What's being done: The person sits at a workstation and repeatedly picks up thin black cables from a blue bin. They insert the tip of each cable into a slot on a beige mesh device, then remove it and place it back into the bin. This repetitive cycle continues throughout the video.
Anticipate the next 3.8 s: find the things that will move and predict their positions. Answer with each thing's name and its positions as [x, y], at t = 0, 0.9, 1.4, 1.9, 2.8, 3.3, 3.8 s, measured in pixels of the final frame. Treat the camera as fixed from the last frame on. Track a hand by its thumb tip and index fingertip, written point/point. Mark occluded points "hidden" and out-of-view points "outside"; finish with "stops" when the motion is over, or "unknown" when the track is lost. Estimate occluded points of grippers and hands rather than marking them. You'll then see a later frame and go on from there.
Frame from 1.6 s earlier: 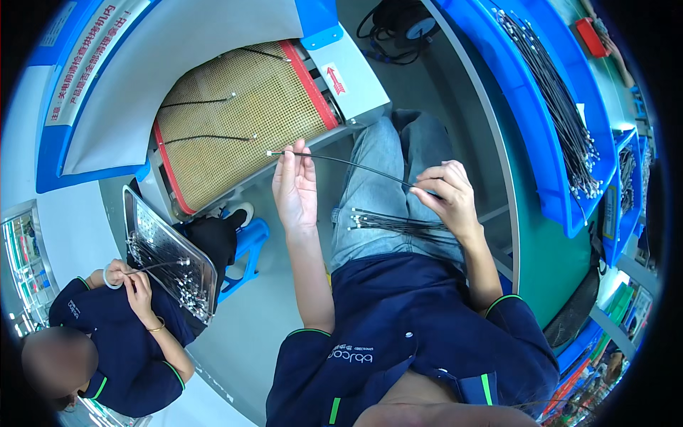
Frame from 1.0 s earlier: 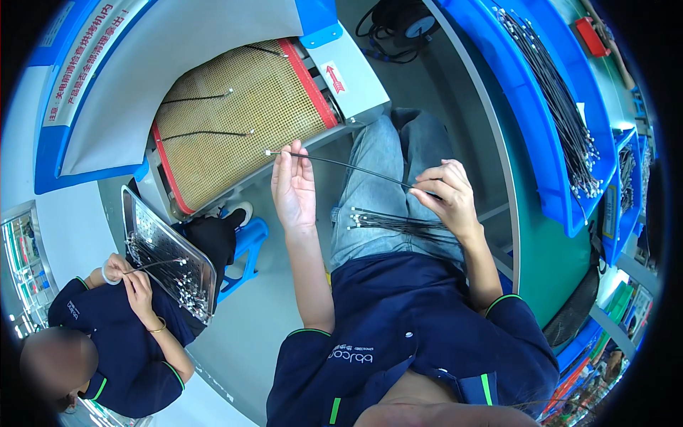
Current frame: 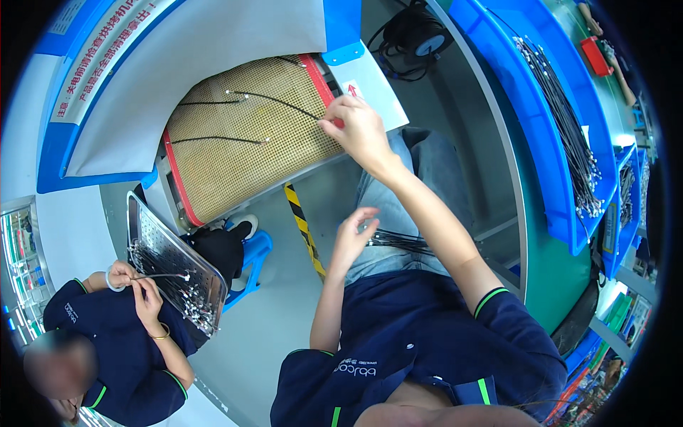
thin black cable with metal tips: [280, 101] [313, 90] stops
thin black cable with metal tips: hidden hidden [417, 240] [442, 220] [432, 218] [428, 218] [422, 209]
left hand: [376, 221]/[377, 212] [377, 236]/[377, 223] [367, 234]/[369, 222] [384, 231]/[382, 224] [380, 230]/[380, 224] [375, 227]/[378, 221] [363, 217]/[358, 206]
right hand: [323, 124]/[330, 121] [377, 167]/[380, 162] [422, 242]/[425, 238] [400, 233]/[399, 224] [412, 226]/[410, 218] [411, 225]/[407, 217] [430, 214]/[425, 206]

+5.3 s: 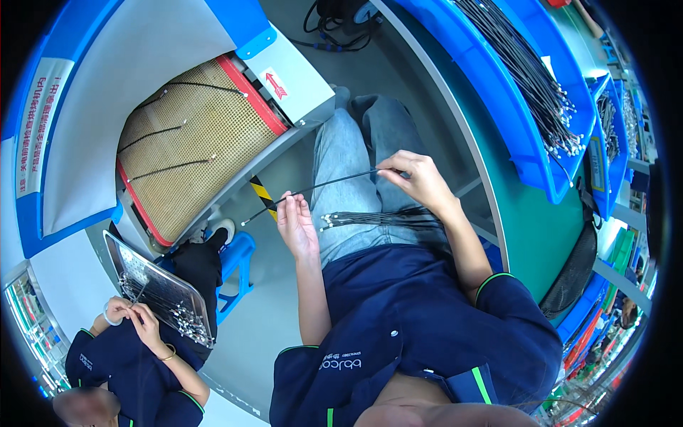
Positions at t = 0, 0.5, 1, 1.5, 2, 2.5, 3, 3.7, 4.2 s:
thin black cable with metal tips: [315, 187] [311, 190] [312, 190] [285, 197] [206, 167] [179, 115] [178, 115] [223, 93] [223, 93]
left hand: [286, 201]/[287, 193] [283, 201]/[285, 194] [283, 200]/[285, 193] [290, 189]/[291, 181] [322, 190]/[318, 177] [350, 218]/[348, 205] [349, 220]/[349, 208] [339, 220]/[338, 208] [332, 219]/[332, 208]
right hand: [381, 175]/[381, 168] [380, 180]/[383, 174] [384, 182]/[386, 172] [356, 183]/[359, 175] [299, 148]/[302, 141] [237, 109]/[240, 106] [244, 119]/[248, 112] [388, 215]/[389, 208] [390, 208]/[390, 203]

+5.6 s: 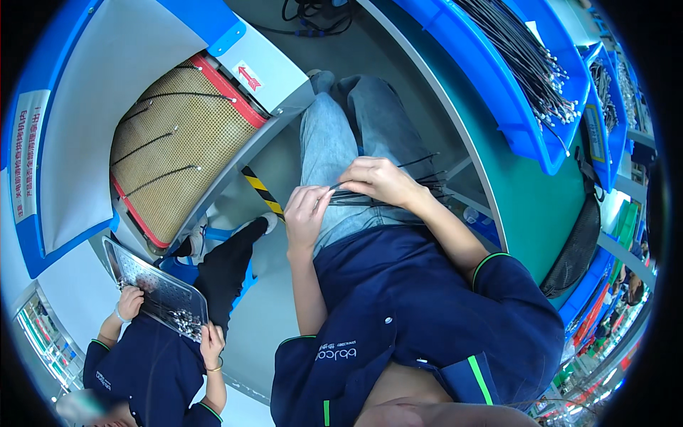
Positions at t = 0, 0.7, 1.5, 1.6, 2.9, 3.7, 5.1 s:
thin black cable with metal tips: [382, 171] [363, 164] [321, 159] [319, 159] [301, 165] [282, 166] [164, 126]
left hand: [330, 193]/[325, 188] [308, 194]/[305, 188] [294, 172]/[294, 163] [290, 174]/[289, 164] [270, 183]/[269, 173] [274, 172]/[273, 163] [347, 198]/[346, 189]
right hand: [345, 190]/[343, 181] [366, 171]/[360, 163] [351, 159]/[351, 151] [356, 156]/[356, 148] [371, 155]/[372, 149] [347, 156]/[348, 144] [223, 114]/[227, 107]

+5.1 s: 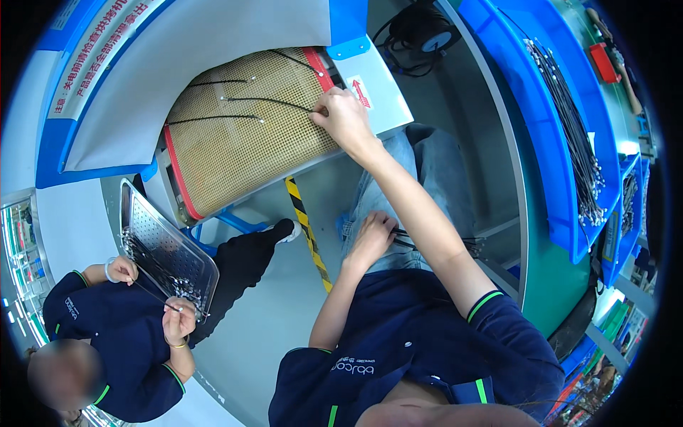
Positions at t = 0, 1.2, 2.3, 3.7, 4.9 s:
thin black cable with metal tips: [272, 101] [282, 68] stops
thin black cable with metal tips: hidden [443, 226] [443, 215] [439, 217] [392, 206]
left hand: [391, 234]/[394, 226] [392, 229]/[388, 221] [383, 224]/[379, 218] [380, 224]/[382, 218] [318, 222]/[316, 217]
right hand: [315, 115]/[320, 110] [406, 231]/[405, 223] [424, 222]/[423, 215] [418, 223]/[416, 216] [442, 207]/[443, 201]

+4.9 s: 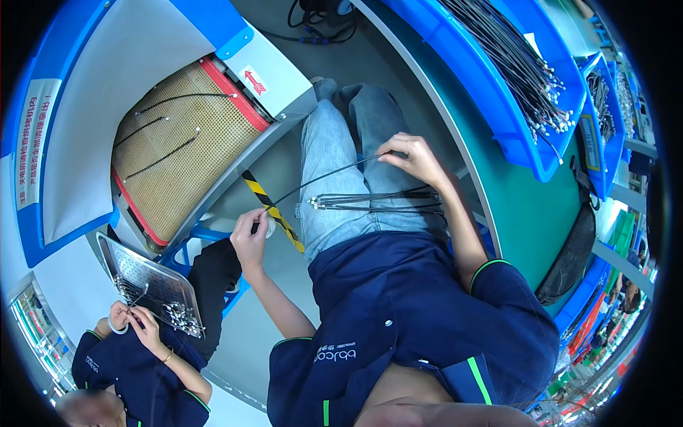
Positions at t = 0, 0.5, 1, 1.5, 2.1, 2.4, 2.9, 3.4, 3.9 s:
thin black cable with metal tips: [323, 176] [312, 182] [305, 187] [264, 154] [187, 122] [191, 121] [189, 110] stops
left hand: [264, 214]/[260, 210] [254, 219]/[250, 214] [248, 223]/[244, 218] [197, 193]/[195, 188] [150, 135]/[148, 132] [154, 133]/[152, 128] [158, 166]/[150, 155] [310, 207]/[309, 193] [318, 212]/[318, 202]
right hand: [379, 161]/[379, 154] [376, 159]/[374, 152] [374, 165]/[376, 161] [332, 142]/[337, 136] [254, 126]/[256, 118] [253, 124]/[255, 116] [346, 178]/[346, 170] [372, 199]/[373, 193] [360, 205]/[355, 193]

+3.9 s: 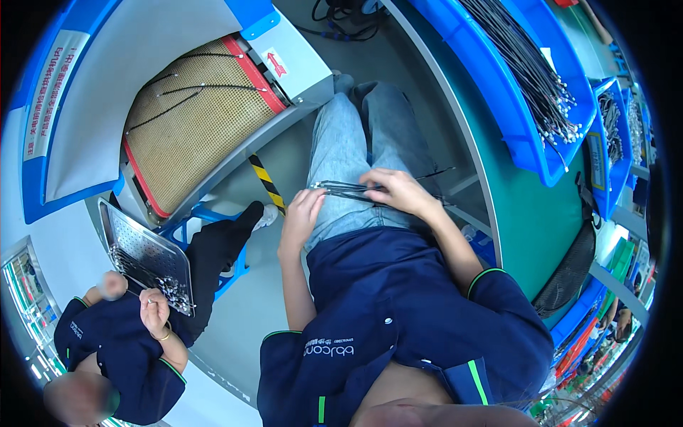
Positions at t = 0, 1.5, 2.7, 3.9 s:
thin black cable with metal tips: [384, 186] [335, 171] [332, 174] [215, 105]
left hand: [324, 199]/[325, 190] [281, 200]/[278, 196] unknown
right hand: [366, 196]/[363, 184] [389, 161]/[386, 154] [396, 168]/[399, 162] [268, 110]/[270, 104]

